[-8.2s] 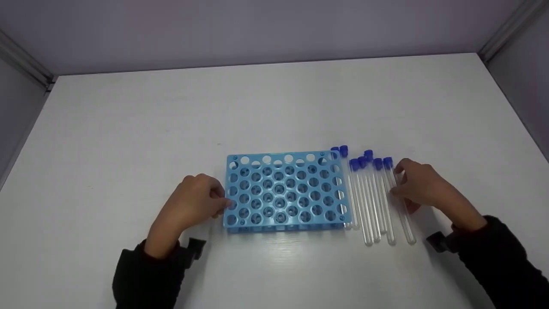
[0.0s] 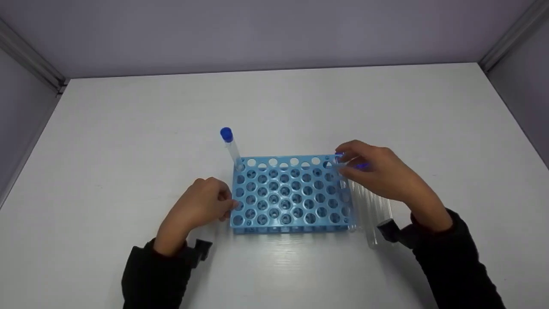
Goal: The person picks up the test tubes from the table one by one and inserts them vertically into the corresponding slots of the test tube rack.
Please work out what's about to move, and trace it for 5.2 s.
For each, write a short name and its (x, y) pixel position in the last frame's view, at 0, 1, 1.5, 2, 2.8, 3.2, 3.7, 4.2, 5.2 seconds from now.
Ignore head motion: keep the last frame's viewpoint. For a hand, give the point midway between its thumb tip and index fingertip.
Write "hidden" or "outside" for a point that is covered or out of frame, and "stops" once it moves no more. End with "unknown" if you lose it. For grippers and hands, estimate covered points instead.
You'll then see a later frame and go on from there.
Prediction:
clear test tube with blue cap: (388, 206) (388, 206) (388, 206) (390, 204) (390, 204) (391, 203) (393, 200) (397, 196) (399, 182)
right hand: (339, 161) (384, 173) (384, 180) (384, 180) (382, 179) (383, 179) (386, 175) (391, 171) (398, 162)

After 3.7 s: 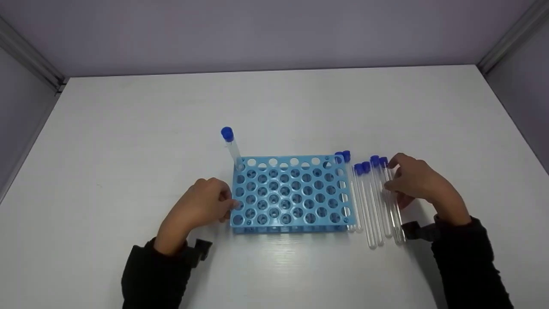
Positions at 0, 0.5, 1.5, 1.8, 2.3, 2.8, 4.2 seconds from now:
clear test tube with blue cap: (392, 200) (396, 196) (398, 182) (397, 178) (395, 176) (392, 171) (333, 132)
right hand: (385, 175) (390, 171) (397, 162) (397, 161) (394, 165) (390, 162) (332, 120)

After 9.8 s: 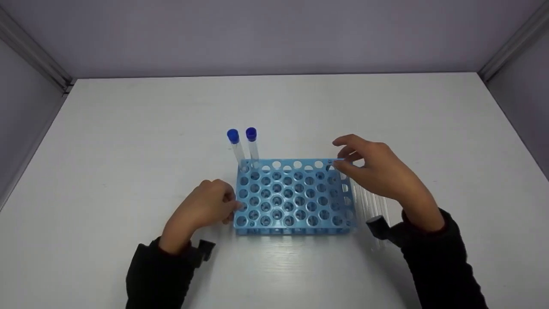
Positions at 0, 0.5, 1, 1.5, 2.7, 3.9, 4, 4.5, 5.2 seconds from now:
clear test tube with blue cap: (383, 204) (383, 204) (383, 204) (383, 204) (383, 204) (387, 201) (387, 201) (388, 199) (389, 191)
right hand: (334, 154) (364, 158) (381, 168) (384, 173) (380, 181) (381, 182) (381, 182) (381, 180) (383, 173)

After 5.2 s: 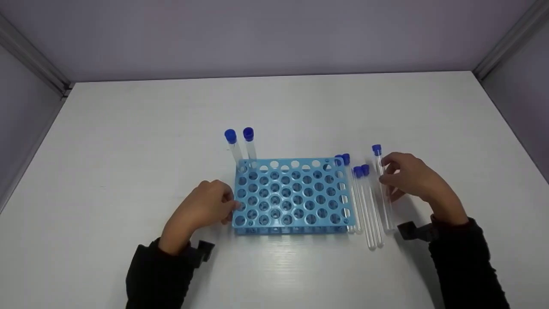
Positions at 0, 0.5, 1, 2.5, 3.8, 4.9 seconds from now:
clear test tube with blue cap: (383, 188) (383, 184) (383, 183) (378, 178) (378, 170) (365, 157)
right hand: (378, 171) (379, 168) (380, 167) (375, 166) (376, 161) (363, 149)

